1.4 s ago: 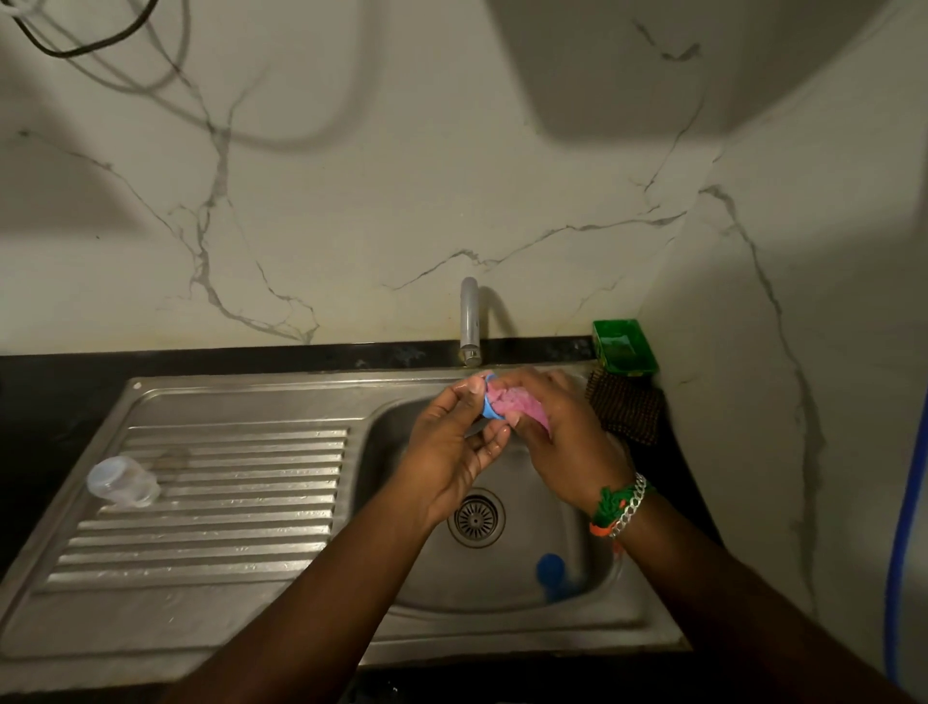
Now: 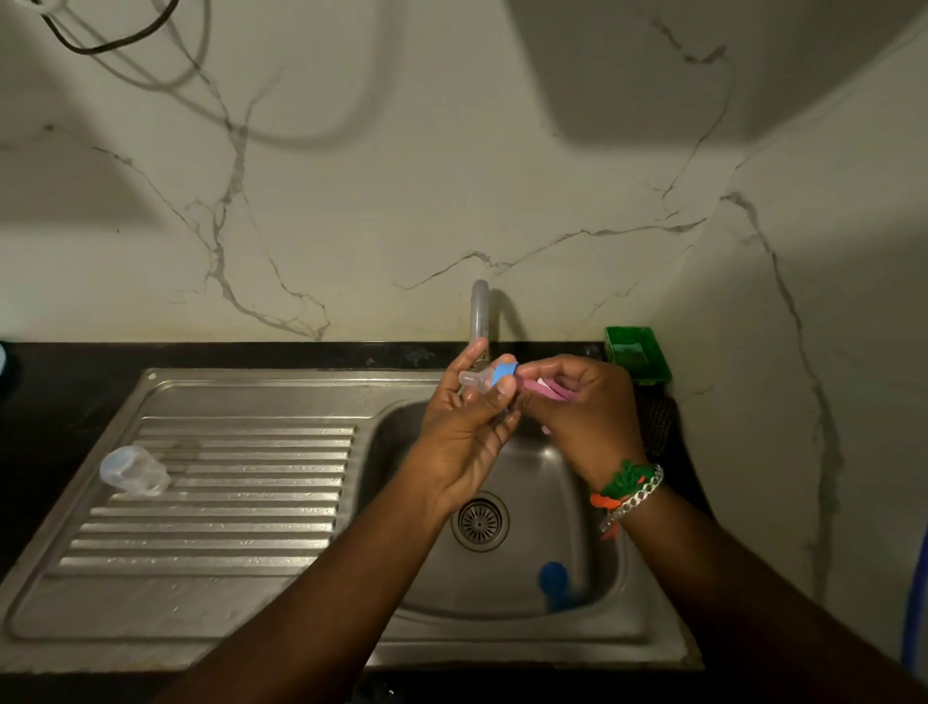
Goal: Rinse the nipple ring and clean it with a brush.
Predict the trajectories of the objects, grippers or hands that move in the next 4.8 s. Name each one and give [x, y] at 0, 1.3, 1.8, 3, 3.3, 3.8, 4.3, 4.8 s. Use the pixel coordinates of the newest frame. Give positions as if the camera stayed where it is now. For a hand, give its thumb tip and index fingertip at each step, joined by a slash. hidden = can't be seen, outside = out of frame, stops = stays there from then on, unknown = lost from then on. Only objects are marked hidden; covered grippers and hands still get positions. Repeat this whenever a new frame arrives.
pink sponge brush with white handle: [548, 389] [552, 386] [543, 382] [544, 409] [544, 401] [570, 420] [567, 391] [558, 398]
left hand: [510, 390]/[497, 345] [510, 383]/[516, 354] [506, 379]/[520, 351] [506, 379]/[531, 384] [507, 374]/[531, 385] [499, 364]/[522, 378] [519, 387]/[519, 360] [512, 381]/[522, 357]
right hand: [514, 390]/[517, 375] [518, 384]/[517, 376] [515, 379]/[521, 367] [522, 398]/[517, 383] [533, 401]/[524, 384] [555, 415]/[543, 395] [565, 379]/[540, 358] [556, 385]/[529, 371]

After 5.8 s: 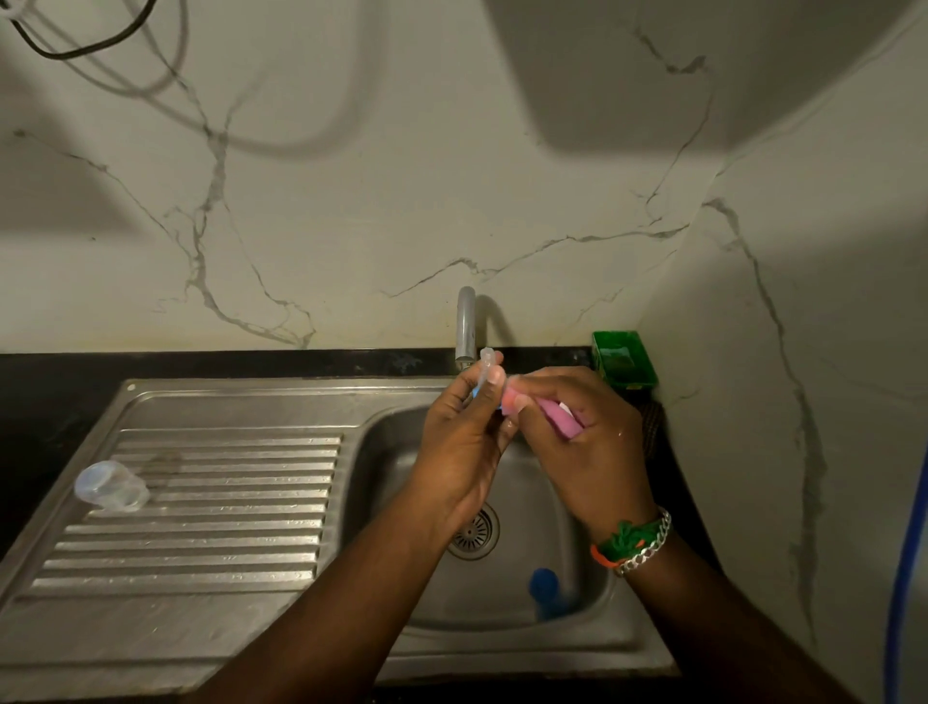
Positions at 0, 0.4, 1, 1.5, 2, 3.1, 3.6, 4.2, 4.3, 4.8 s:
blue nipple ring with clear teat: [483, 375] [498, 389] [513, 389] [493, 386] [507, 399] [504, 415] [501, 409] [493, 400] [490, 394] [496, 384]
pink sponge brush with white handle: [551, 414] [550, 415] [573, 405] [557, 422] [560, 421] [546, 400] [546, 423] [567, 407] [557, 419] [548, 403]
left hand: [495, 375]/[508, 361] [476, 370]/[514, 380] [490, 372]/[510, 373] [505, 373]/[525, 387] [478, 373]/[525, 380] [477, 386]/[535, 390] [477, 384]/[531, 388] [511, 386]/[526, 382] [513, 389]/[524, 380] [500, 386]/[507, 355]
right hand: [526, 398]/[521, 384] [517, 408]/[521, 391] [539, 394]/[545, 382] [532, 405]/[537, 391] [529, 412]/[534, 390] [534, 383]/[525, 388] [516, 412]/[515, 396] [542, 388]/[540, 375] [537, 394]/[534, 387] [545, 383]/[532, 392]

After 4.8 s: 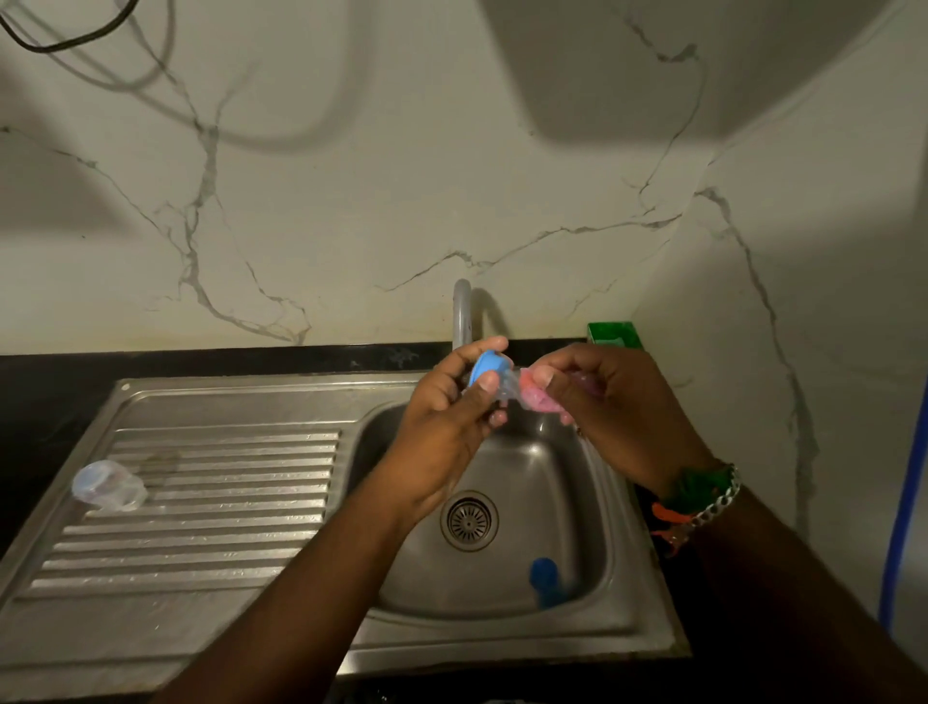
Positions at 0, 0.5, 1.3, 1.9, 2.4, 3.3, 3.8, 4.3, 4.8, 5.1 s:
blue nipple ring with clear teat: [494, 373] [482, 383] [500, 396] [500, 390] [501, 405] [505, 394] [515, 394] [484, 414] [467, 401] [459, 382]
pink sponge brush with white handle: [547, 390] [559, 401] [551, 399] [554, 392] [550, 393] [547, 391] [556, 415] [610, 442] hidden hidden
left hand: [498, 375]/[505, 344] [477, 367]/[491, 344] [495, 378]/[509, 376] [498, 397]/[496, 369] [492, 395]/[502, 384] [508, 390]/[508, 390] [521, 407]/[519, 379] [469, 401]/[485, 411] [452, 395]/[474, 393] [444, 372]/[467, 373]
right hand: [543, 371]/[530, 379] [551, 369]/[543, 380] [514, 404]/[516, 393] [517, 396]/[519, 386] [515, 397]/[514, 389] [516, 397]/[545, 396] [545, 402]/[563, 405] [623, 473]/[616, 443] [578, 413]/[577, 395] [480, 368]/[471, 338]

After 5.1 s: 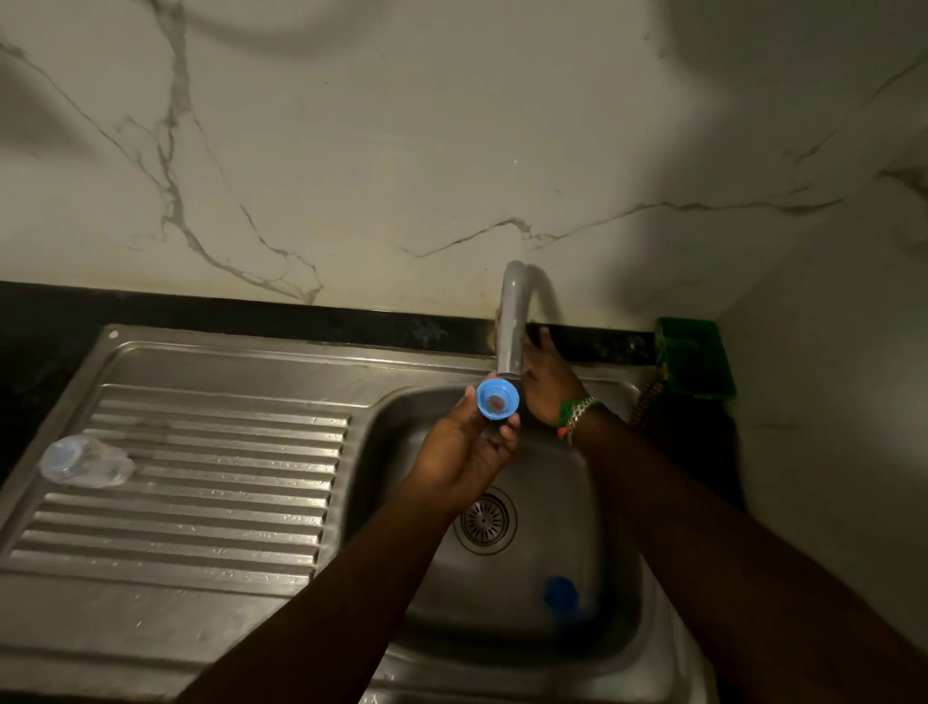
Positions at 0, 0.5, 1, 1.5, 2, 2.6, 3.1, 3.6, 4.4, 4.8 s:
blue nipple ring with clear teat: [497, 399] [499, 395] [491, 398] [500, 394] [509, 394] [502, 392] [507, 394] [492, 376] [505, 390] [502, 388]
left hand: [479, 387]/[507, 386] [481, 383]/[509, 385] [476, 387]/[501, 392] [482, 383]/[511, 391] [486, 386]/[506, 385] [480, 370]/[518, 389] [485, 370]/[519, 386] [484, 364]/[511, 377] [492, 375]/[504, 376] [506, 398]/[501, 383]
right hand: [522, 371]/[515, 330] [491, 384]/[503, 327] [522, 398]/[503, 384] [524, 427]/[508, 387] [514, 415]/[507, 384] [513, 424]/[503, 385] [517, 422]/[511, 375] [515, 427]/[501, 378] [510, 424]/[507, 387] [514, 370]/[499, 388]

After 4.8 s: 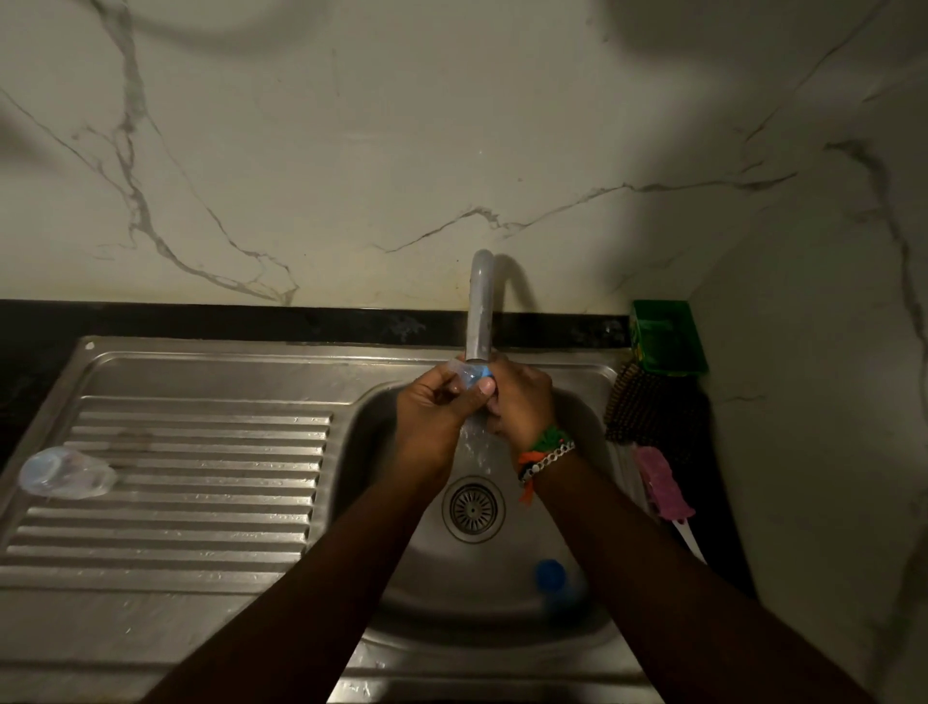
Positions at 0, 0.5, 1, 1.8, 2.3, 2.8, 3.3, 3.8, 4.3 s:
blue nipple ring with clear teat: [476, 376] [482, 382] [481, 381] [467, 371] [478, 387] [475, 389] [479, 383] [486, 394] [479, 385]
left hand: [480, 385]/[475, 371] [481, 383]/[483, 371] [479, 386]/[481, 368] [447, 367]/[472, 372] [456, 367]/[486, 377] [451, 369]/[484, 381] [459, 366]/[496, 385] [478, 388]/[482, 381] [454, 376]/[478, 379]
right hand: [486, 358]/[474, 377] [487, 359]/[466, 378] [485, 364]/[461, 379] [472, 392]/[469, 368] [482, 407]/[475, 372] [479, 431]/[469, 377] [487, 408]/[483, 373] [492, 390]/[484, 396] [468, 388]/[464, 391]

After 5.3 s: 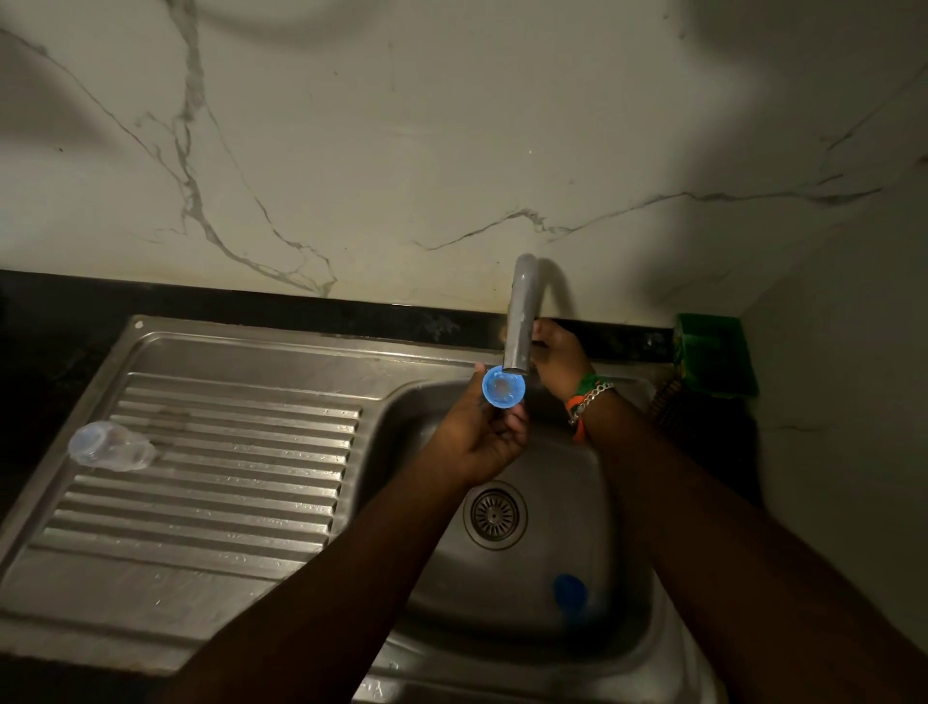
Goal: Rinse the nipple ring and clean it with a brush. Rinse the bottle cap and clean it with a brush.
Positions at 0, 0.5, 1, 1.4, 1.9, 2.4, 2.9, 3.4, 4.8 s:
blue nipple ring with clear teat: [503, 388] [522, 417] [548, 432] [419, 482] [179, 459] stops
blue bottle cap: [570, 592] [570, 592] [570, 592] [570, 592] [570, 592] [570, 592] [570, 592] [550, 584] [514, 386]
left hand: [496, 365]/[527, 393] [542, 421]/[517, 389] [455, 450]/[447, 439] [255, 534]/[211, 500] [180, 543]/[131, 508] [217, 552]/[187, 510] [377, 571]/[349, 503] [367, 570]/[349, 499] [492, 377]/[513, 372]
right hand: [522, 346]/[515, 340] [530, 420]/[513, 384] [558, 466]/[556, 464] [422, 499]/[430, 492] [172, 468]/[164, 454] [238, 469]/[221, 454] [557, 584]/[560, 545] [541, 601]/[543, 583] [552, 389]/[527, 370]

